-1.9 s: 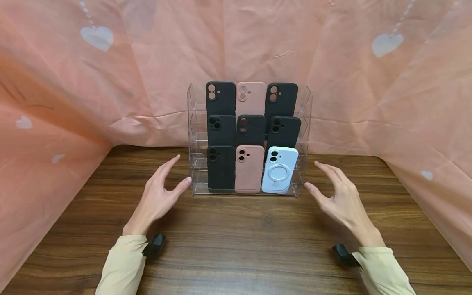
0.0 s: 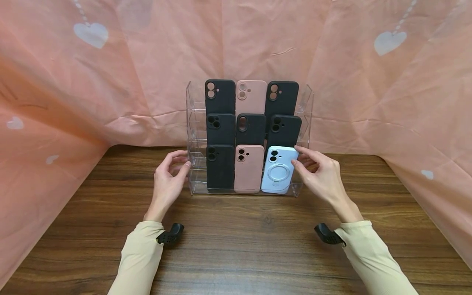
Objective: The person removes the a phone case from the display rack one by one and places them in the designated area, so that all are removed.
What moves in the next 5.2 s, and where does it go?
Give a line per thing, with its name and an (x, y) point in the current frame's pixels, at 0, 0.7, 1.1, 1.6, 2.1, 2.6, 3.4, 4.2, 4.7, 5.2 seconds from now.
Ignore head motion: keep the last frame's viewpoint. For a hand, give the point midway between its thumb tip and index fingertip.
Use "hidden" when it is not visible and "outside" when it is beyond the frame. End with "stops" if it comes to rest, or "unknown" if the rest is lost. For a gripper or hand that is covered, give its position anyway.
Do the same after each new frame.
light blue phone case with ring stand: (280, 170) (279, 172) (279, 173) (284, 168) (291, 161) (289, 163) (270, 187) (250, 202) (241, 209) (233, 216)
right hand: (299, 155) (298, 158) (298, 161) (307, 157) (316, 151) (317, 151) (293, 169) (271, 181) (258, 186) (249, 191)

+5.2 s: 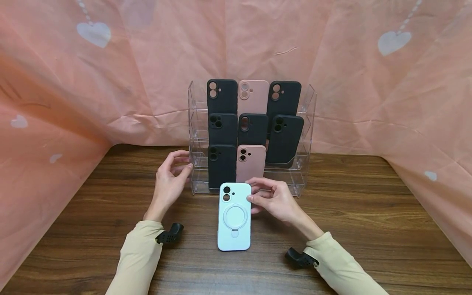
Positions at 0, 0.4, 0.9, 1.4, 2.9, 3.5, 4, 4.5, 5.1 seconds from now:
light blue phone case with ring stand: (235, 216) (231, 218) (224, 219) (222, 220) (214, 223) stops
right hand: (250, 191) (246, 193) (239, 195) (237, 199) (230, 205) (231, 206) (236, 200) (248, 186) (271, 167)

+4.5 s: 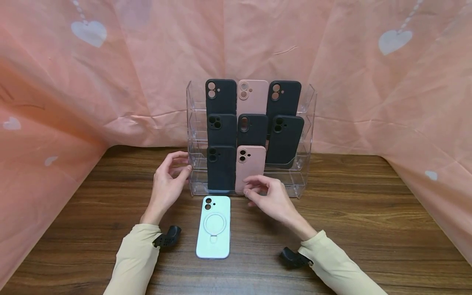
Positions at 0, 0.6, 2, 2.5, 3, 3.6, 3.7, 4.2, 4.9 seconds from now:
pink phone case: (250, 169) (250, 169) (249, 170) (249, 170) (251, 168) (256, 162) (258, 162) (263, 165) (263, 180)
right hand: (248, 187) (271, 168) (268, 164) (267, 162) (269, 159) (277, 154) (278, 154) (285, 156) (284, 169)

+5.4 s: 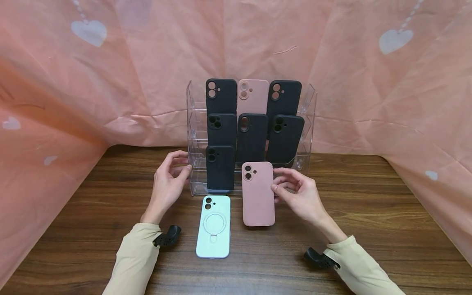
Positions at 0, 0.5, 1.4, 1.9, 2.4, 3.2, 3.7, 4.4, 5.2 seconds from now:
pink phone case: (258, 194) (256, 205) (249, 217) (248, 223) stops
right hand: (276, 180) (272, 187) (262, 199) (261, 206) (260, 208) (262, 202) (261, 185) (257, 170) (244, 160)

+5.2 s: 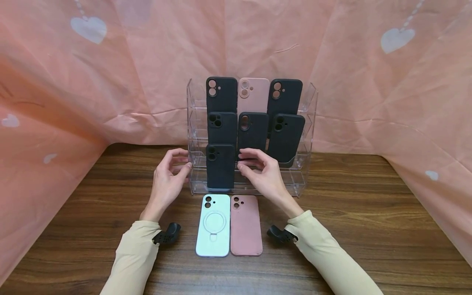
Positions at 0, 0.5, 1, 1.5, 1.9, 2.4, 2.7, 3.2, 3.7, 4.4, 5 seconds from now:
black phone case: (221, 167) (221, 167) (220, 168) (220, 169) (221, 169) (227, 165) (230, 163) (239, 163) (247, 169) (264, 184) (272, 196)
right hand: (244, 159) (239, 154) (237, 152) (236, 153) (237, 153) (246, 152) (249, 153) (260, 153) (270, 155) (287, 167) (292, 176)

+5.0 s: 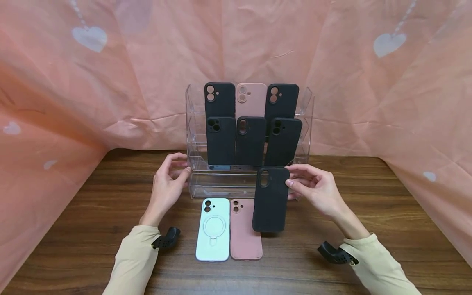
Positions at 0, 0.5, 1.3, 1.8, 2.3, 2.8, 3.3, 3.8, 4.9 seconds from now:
black phone case: (271, 199) (275, 206) (280, 219) (278, 221) (277, 224) (276, 227) stops
right hand: (291, 179) (293, 183) (295, 195) (293, 199) (289, 203) (288, 207) (287, 208) (289, 205) (314, 159)

